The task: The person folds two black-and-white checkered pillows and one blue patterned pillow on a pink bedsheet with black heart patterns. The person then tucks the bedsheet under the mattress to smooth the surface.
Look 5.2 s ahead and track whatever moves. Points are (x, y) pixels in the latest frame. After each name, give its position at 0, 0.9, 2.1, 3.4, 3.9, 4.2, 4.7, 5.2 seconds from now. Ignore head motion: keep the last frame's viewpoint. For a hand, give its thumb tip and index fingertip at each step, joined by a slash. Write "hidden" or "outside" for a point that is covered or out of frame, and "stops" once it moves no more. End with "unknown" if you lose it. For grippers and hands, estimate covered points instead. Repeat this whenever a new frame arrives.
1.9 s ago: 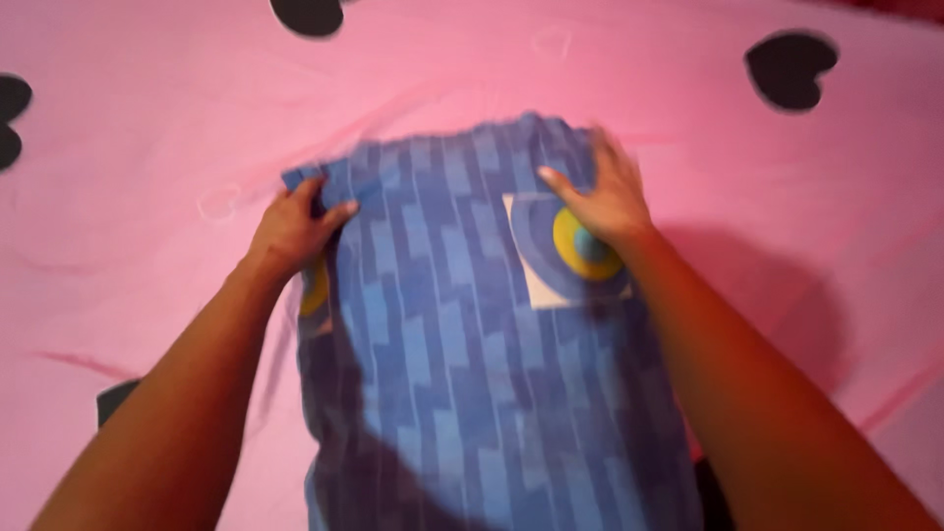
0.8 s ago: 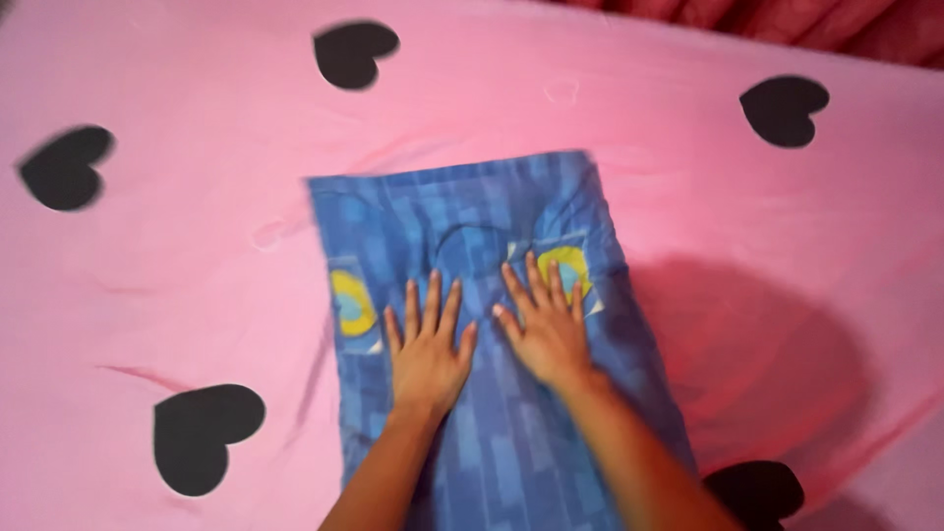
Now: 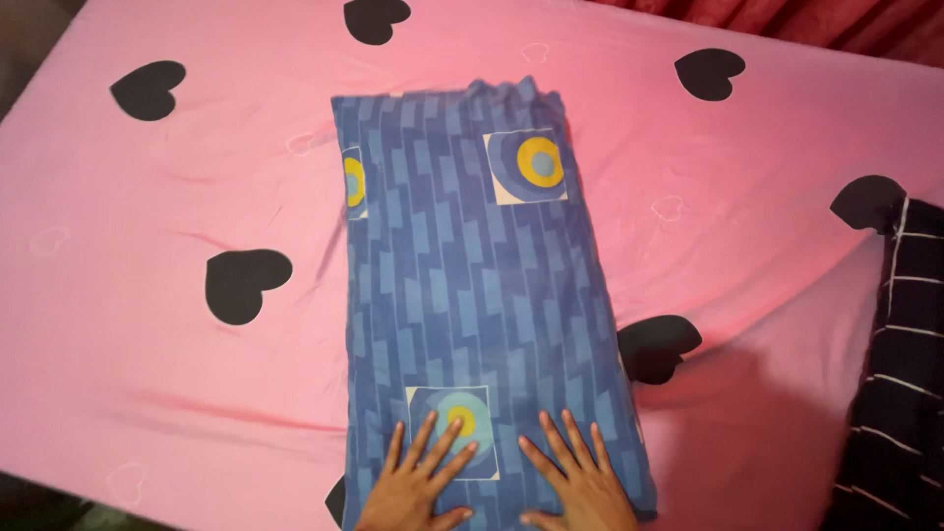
blue patterned pillow: (479, 302) (521, 299) (464, 266) (585, 310) (540, 227) outside (656, 169) outside
left hand: (476, 491)/(473, 423) (279, 302)/(289, 254) (431, 285)/(393, 243) (287, 212)/(319, 93) (260, 73)/(316, 10) unknown
right hand: (515, 501)/(519, 419) (739, 294)/(734, 229) (555, 297)/(590, 248) outside/(858, 129) (753, 159)/(771, 106) outside outside unknown

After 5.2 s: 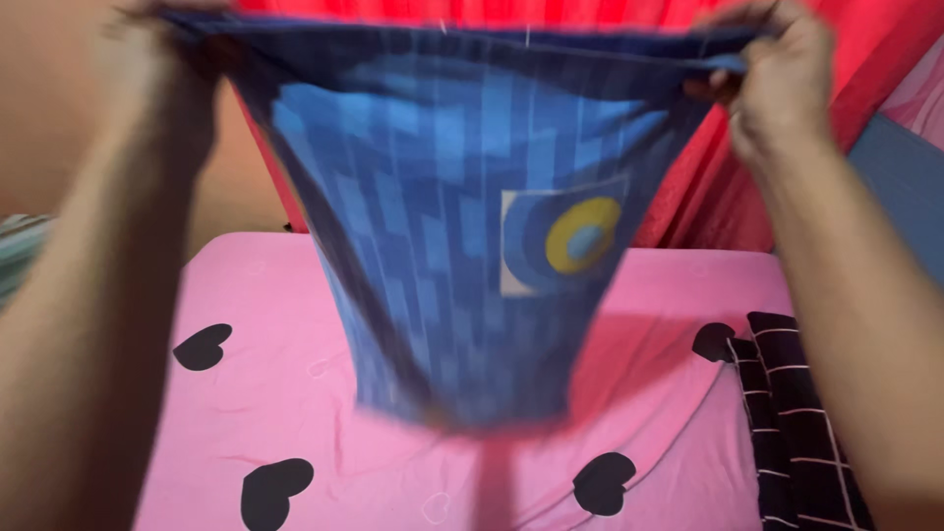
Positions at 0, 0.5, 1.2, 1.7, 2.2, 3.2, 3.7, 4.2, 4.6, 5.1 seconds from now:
blue patterned pillow: (465, 236) (473, 369) (486, 394) (482, 278) (491, 351) (487, 406) (491, 400) (484, 396) (485, 397) (488, 383)
left hand: (182, 14)/(205, 13) (339, 482)/(361, 480) (420, 487)/(398, 496) (372, 205)/(388, 212) (372, 138)/(393, 145) (494, 440)/(488, 403) (496, 372)/(489, 345) (493, 322)/(488, 299) (489, 308)/(481, 288) (489, 366)/(473, 335)
right hand: (744, 59)/(721, 42) (617, 454)/(602, 458) (554, 508)/(578, 471) (638, 199)/(607, 178) (649, 116)/(627, 106) (518, 444)/(531, 401) (505, 381)/(524, 345) (495, 336)/(510, 305) (492, 313)/(501, 290) (488, 353)/(496, 325)

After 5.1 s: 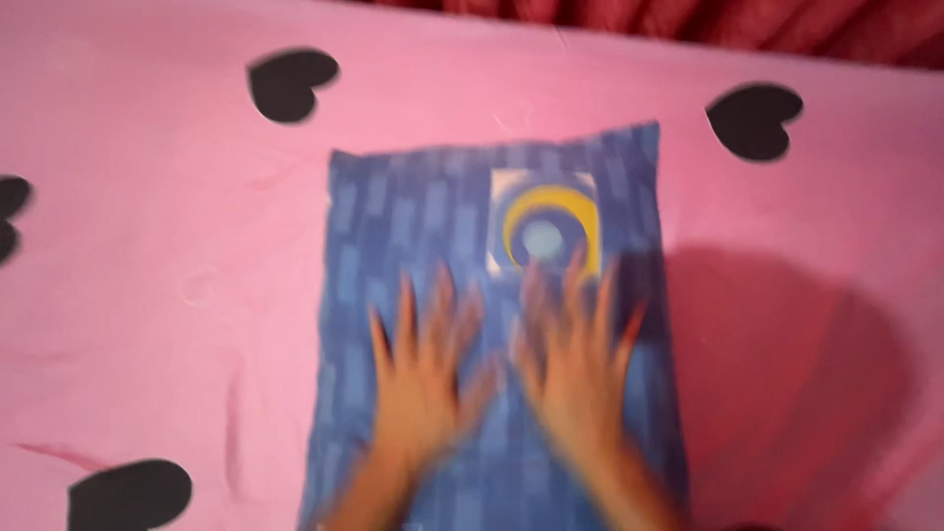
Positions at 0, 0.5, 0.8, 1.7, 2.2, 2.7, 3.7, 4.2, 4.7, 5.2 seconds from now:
blue patterned pillow: (494, 391) (499, 401) (490, 398) (478, 394) (477, 428) (481, 416) (517, 418) (474, 370) (461, 323) (448, 349)
left hand: (496, 345)/(468, 276) (506, 530)/(482, 458) outside/(476, 504) outside/(392, 510) (487, 511)/(459, 446) (481, 488)/(458, 424) (456, 487)/(415, 432) (447, 385)/(427, 341) (333, 263)/(328, 281) (313, 302)/(315, 304)
right hand: (497, 325)/(517, 261) (513, 525)/(526, 458) outside/(534, 504) outside outside/(524, 469) (524, 504)/(534, 434) (649, 474)/(717, 416) (485, 389)/(518, 321) (531, 293)/(565, 245) (513, 395)/(504, 335)

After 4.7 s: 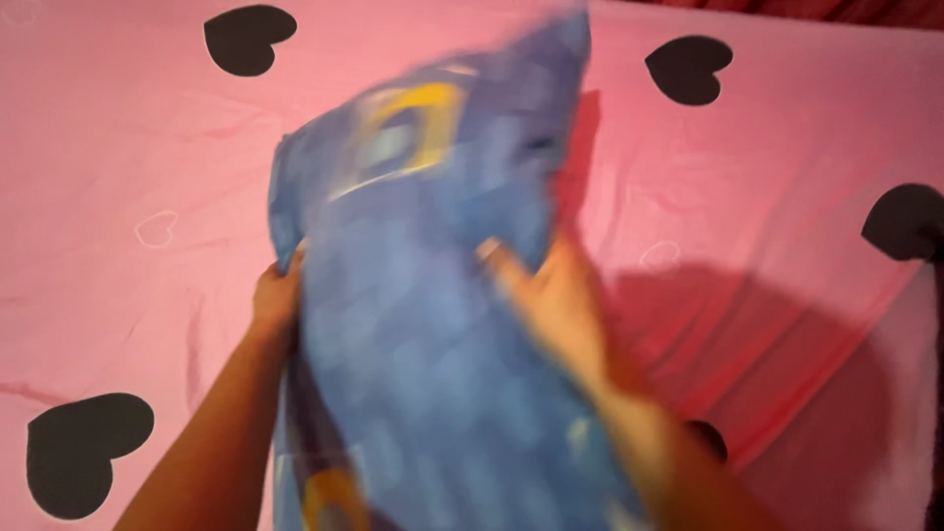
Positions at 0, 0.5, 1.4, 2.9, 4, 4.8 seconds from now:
blue patterned pillow: (428, 302) (414, 326) (404, 443) (476, 434) (506, 530) outside
left hand: (304, 249)/(300, 269) (284, 289)/(288, 293) (237, 239)/(56, 98) (200, 434)/(170, 337) (379, 397)/(352, 333) outside/(447, 468)
right hand: (487, 262)/(521, 221) (458, 342)/(456, 295) outside/(596, 446) (781, 404)/(736, 362) (631, 420)/(659, 351) outside/(575, 485)

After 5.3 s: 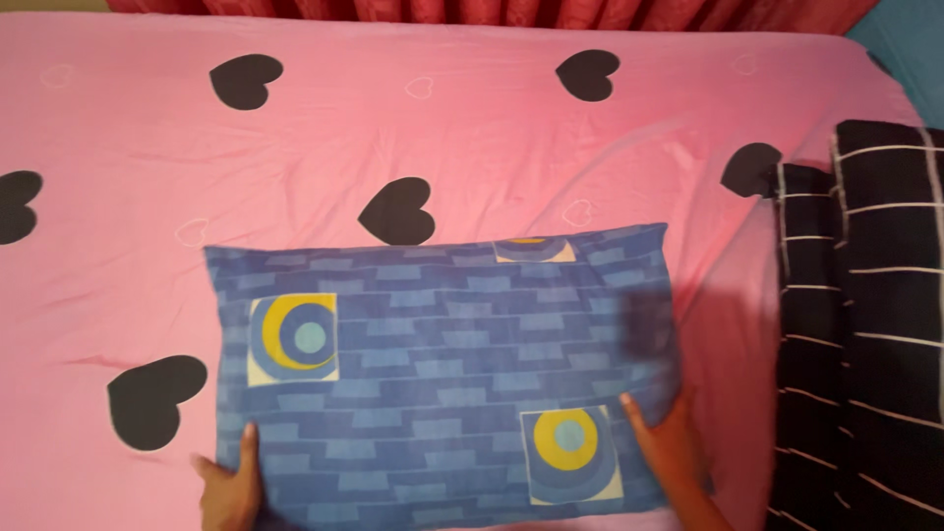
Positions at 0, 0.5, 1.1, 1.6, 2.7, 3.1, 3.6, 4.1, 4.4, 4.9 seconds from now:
blue patterned pillow: (454, 381) (500, 334) (517, 355) (542, 360) outside outside outside outside outside outside
left hand: (261, 417)/(215, 431) (415, 461)/(400, 422) (487, 363)/(475, 318) (448, 324)/(422, 324) (875, 319)/(779, 276) outside (874, 296)/(828, 246) (808, 277)/(779, 265) (932, 289)/(903, 234) outside/(943, 311)
right hand: (621, 396)/(674, 373) (645, 206)/(707, 145) (547, 380)/(575, 333) (614, 354)/(646, 330) outside outside (902, 299)/(927, 247) outside outside outside

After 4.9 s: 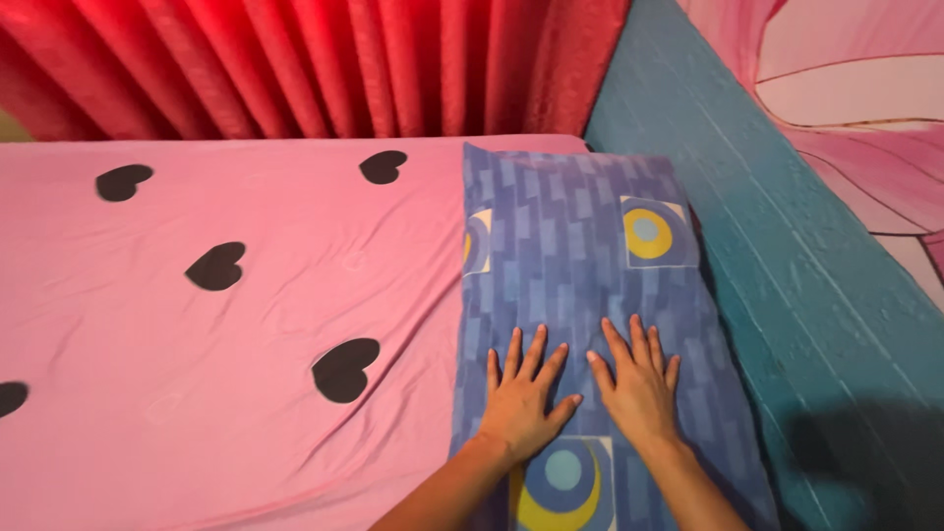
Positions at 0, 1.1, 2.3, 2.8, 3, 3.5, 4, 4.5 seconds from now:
blue patterned pillow: (597, 354) (606, 482) hidden hidden hidden hidden hidden hidden
pink bedsheet with black hearts: (236, 317) (123, 373) outside outside outside outside outside outside
left hand: (577, 401)/(561, 343) outside/(245, 517) outside outside outside outside outside outside
right hand: (589, 360)/(603, 322) outside/(301, 512) outside outside outside outside outside outside

